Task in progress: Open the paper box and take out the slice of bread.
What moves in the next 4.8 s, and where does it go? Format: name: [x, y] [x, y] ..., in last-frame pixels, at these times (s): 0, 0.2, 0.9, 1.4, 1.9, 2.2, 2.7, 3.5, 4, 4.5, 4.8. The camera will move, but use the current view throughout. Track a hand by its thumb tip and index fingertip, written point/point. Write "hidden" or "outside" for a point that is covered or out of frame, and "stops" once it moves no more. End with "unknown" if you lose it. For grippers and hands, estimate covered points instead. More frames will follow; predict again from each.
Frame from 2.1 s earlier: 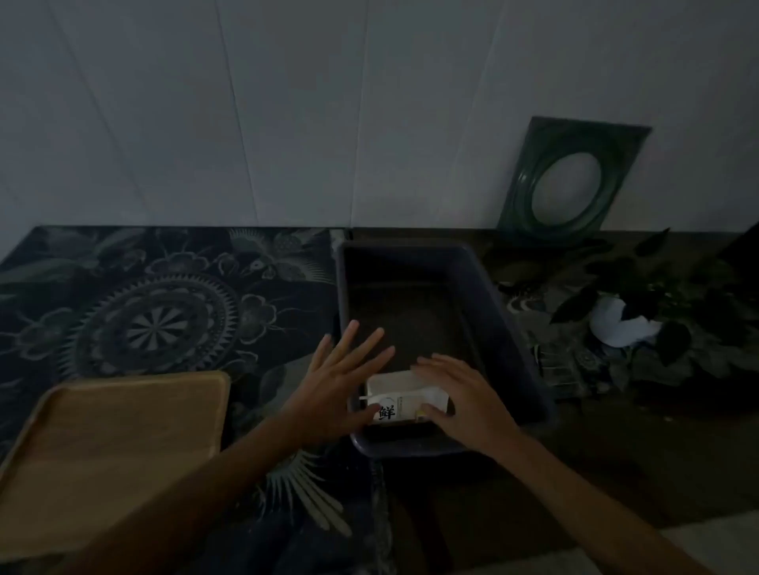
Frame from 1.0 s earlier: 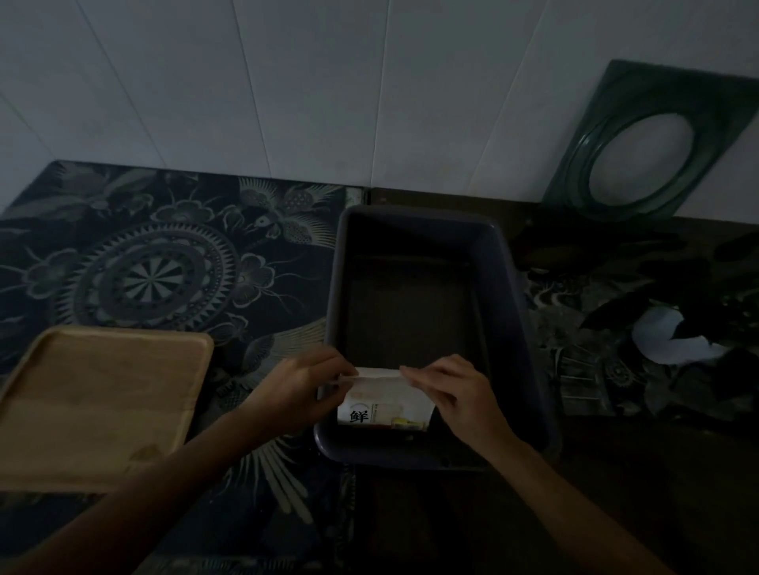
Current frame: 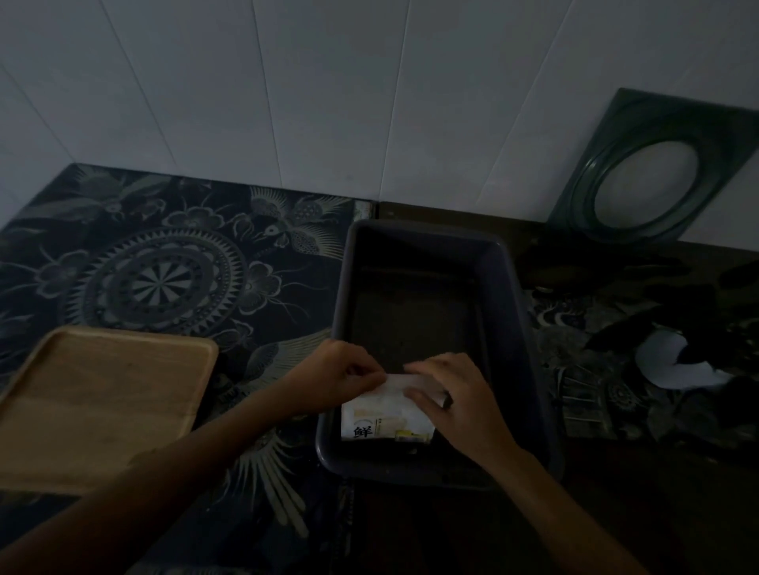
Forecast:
white paper bread bag: [387, 409] [383, 404] [381, 390] [383, 393] [385, 393] [391, 407] [392, 415] [377, 399] [393, 398] [401, 401] [401, 401]
slice of brown bread: hidden hidden [385, 425] [385, 425] hidden hidden hidden [367, 394] [439, 319] [357, 294] [237, 319]
left hand: [381, 374]/[383, 377] [382, 364]/[384, 367] [364, 323]/[384, 320] [373, 334]/[390, 336] [378, 335]/[382, 325] [374, 338]/[384, 324] [376, 339]/[389, 327] [377, 334]/[382, 322] [380, 385]/[392, 309] [310, 311]/[311, 276] [208, 318]/[222, 297]
right hand: [409, 390]/[409, 371] [393, 407]/[392, 386] [397, 480]/[394, 466] [398, 421]/[393, 394] [359, 397]/[366, 375] [362, 412]/[372, 367] [367, 403]/[372, 365] [388, 385]/[378, 343] [436, 326]/[440, 271] [363, 282]/[352, 240] [262, 307]/[260, 278]

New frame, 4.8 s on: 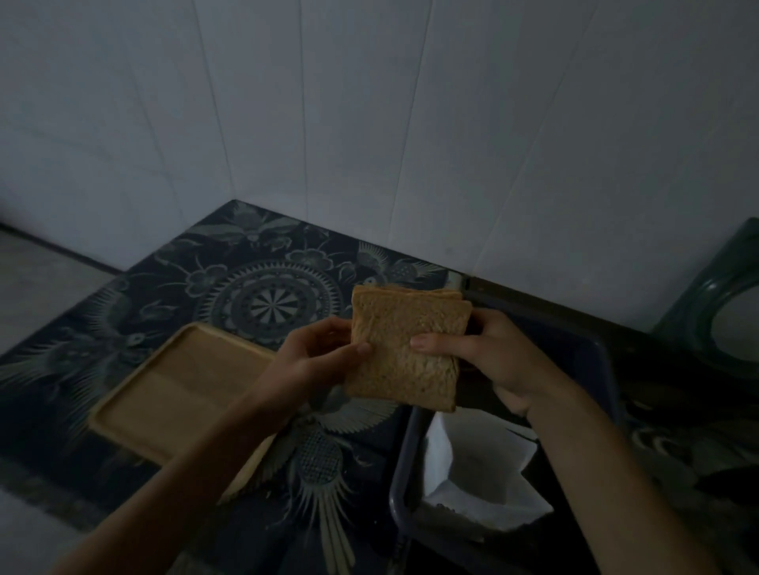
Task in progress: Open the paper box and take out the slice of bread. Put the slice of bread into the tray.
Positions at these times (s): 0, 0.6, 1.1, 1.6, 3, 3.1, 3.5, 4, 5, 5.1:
slice of brown bread: [406, 351] [234, 373] [215, 415] [215, 419] [143, 393] stops
left hand: [366, 345]/[372, 330] [220, 364]/[228, 374] [205, 410]/[206, 415] [203, 410]/[210, 403] [127, 392]/[139, 383] [126, 391]/[137, 383] [119, 393]/[128, 385] [122, 393]/[129, 384] [161, 377]/[164, 371] [178, 384]/[183, 379]
right hand: [414, 347]/[411, 322] [251, 375]/[261, 377] [233, 417]/[237, 419] [240, 417]/[246, 418] [169, 389]/[194, 386] [168, 392]/[191, 388] [165, 399]/[191, 397] [166, 397]/[192, 397] [203, 381]/[215, 377] [227, 388]/[237, 383]

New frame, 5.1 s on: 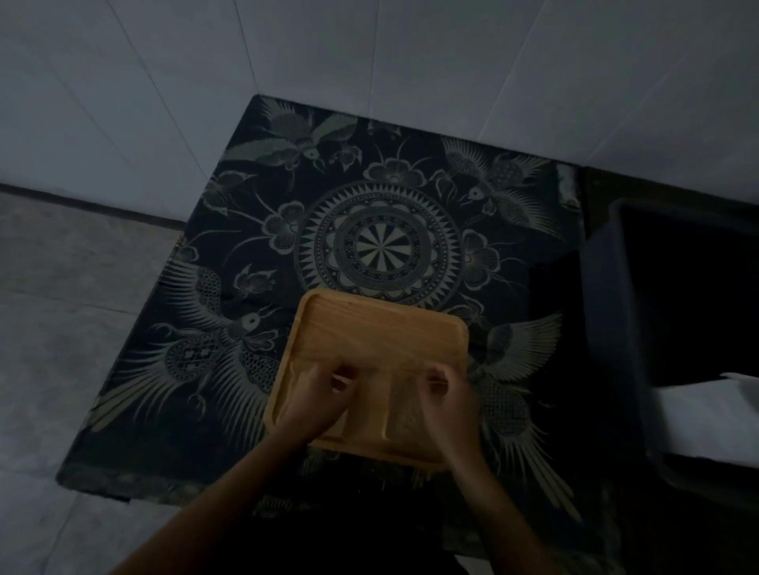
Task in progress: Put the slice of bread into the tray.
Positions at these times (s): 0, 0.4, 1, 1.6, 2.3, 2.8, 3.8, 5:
slice of brown bread: [413, 411] [420, 410] [398, 388] [340, 333] [332, 332] stops
slice of brown bread: hidden hidden [415, 423] [415, 423] [415, 423] [415, 423] [413, 408] [419, 401]
left hand: [358, 380]/[358, 372] [391, 405]/[386, 398] [370, 378]/[365, 368] [316, 322]/[312, 317] [302, 326]/[305, 318] [302, 326]/[305, 316] [389, 402]/[388, 392] [396, 405]/[397, 393]
right hand: [421, 376]/[423, 365] [443, 400]/[454, 395] [419, 378]/[427, 370] [359, 325]/[371, 320] [355, 329]/[363, 320] [357, 330]/[365, 320] [442, 398]/[439, 408] [441, 410]/[445, 399]

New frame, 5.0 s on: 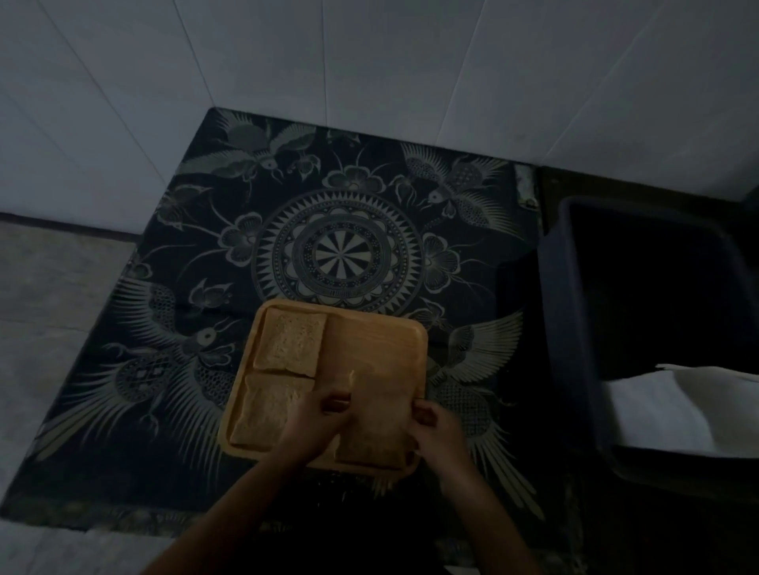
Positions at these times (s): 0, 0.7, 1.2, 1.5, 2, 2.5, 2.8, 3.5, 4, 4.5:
slice of brown bread: [381, 408] [385, 355] stops
slice of brown bread: [372, 451] [372, 451] [372, 451] [372, 451] [371, 432] stops
left hand: [351, 414]/[353, 401] [360, 349]/[364, 343] [359, 349]/[365, 339] [352, 349]/[363, 341] [347, 382]/[363, 369] [347, 392]/[364, 380] [330, 386]/[333, 370] [235, 376]/[250, 365] [237, 383]/[250, 371] [235, 371]/[251, 365]
right hand: [398, 416]/[404, 405] [406, 359]/[414, 346] [418, 370]/[417, 354] [420, 362]/[417, 351] [418, 416]/[415, 393] [417, 408]/[412, 390] [418, 406]/[410, 388] [334, 380]/[331, 372] [321, 387]/[309, 383] [321, 386]/[319, 375]

